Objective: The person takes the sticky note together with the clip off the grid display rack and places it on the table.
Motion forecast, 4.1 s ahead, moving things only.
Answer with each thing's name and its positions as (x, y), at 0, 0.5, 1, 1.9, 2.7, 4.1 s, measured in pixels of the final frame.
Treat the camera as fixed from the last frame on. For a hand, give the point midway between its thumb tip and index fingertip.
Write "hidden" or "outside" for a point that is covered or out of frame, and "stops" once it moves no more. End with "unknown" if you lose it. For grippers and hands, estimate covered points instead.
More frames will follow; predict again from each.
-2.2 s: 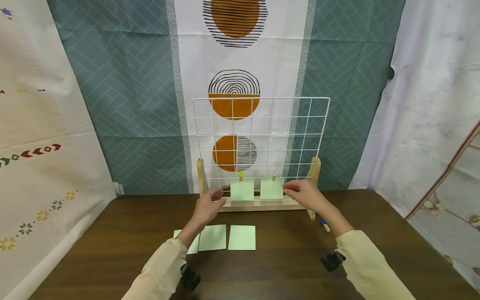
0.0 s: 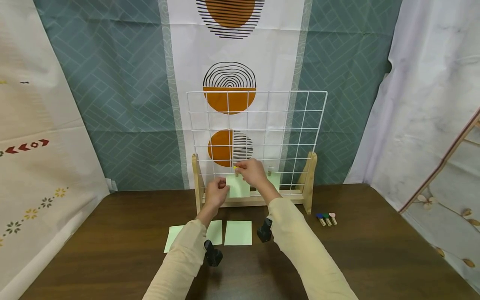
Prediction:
light green sticky note: (238, 187) (238, 186) (238, 188) (237, 192) (243, 204) (270, 226)
wooden clip with yellow top: (237, 171) (237, 171) (237, 168) (247, 170) (270, 179) (315, 199)
left hand: (226, 184) (226, 185) (226, 185) (224, 194) (230, 206) (257, 225)
right hand: (233, 167) (233, 168) (233, 166) (242, 170) (266, 179) (311, 197)

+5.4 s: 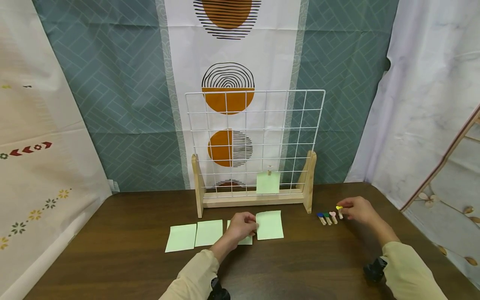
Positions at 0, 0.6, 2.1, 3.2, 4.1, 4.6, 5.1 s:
left hand: (256, 225) (254, 226) (234, 204) (255, 189) (259, 189) stops
right hand: (338, 210) (338, 213) (318, 196) (271, 169) (266, 167) (266, 166) (266, 162)

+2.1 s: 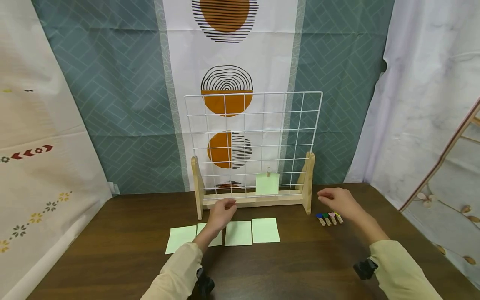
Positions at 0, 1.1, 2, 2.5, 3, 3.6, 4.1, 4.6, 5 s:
light green sticky note: (267, 184) (267, 184) (268, 184) (268, 184) (269, 185) (268, 186) (269, 194) (273, 199) (284, 209)
wooden clip with white top: (269, 172) (269, 172) (269, 171) (269, 171) (269, 168) (277, 164) (287, 175) (303, 185) (321, 194)
left hand: (234, 205) (254, 190) (258, 190) (258, 191) (259, 191) (257, 193) (258, 201) (263, 209) (273, 217)
right hand: (317, 197) (270, 170) (265, 168) (265, 167) (265, 164) (273, 162) (284, 173) (301, 182) (317, 190)

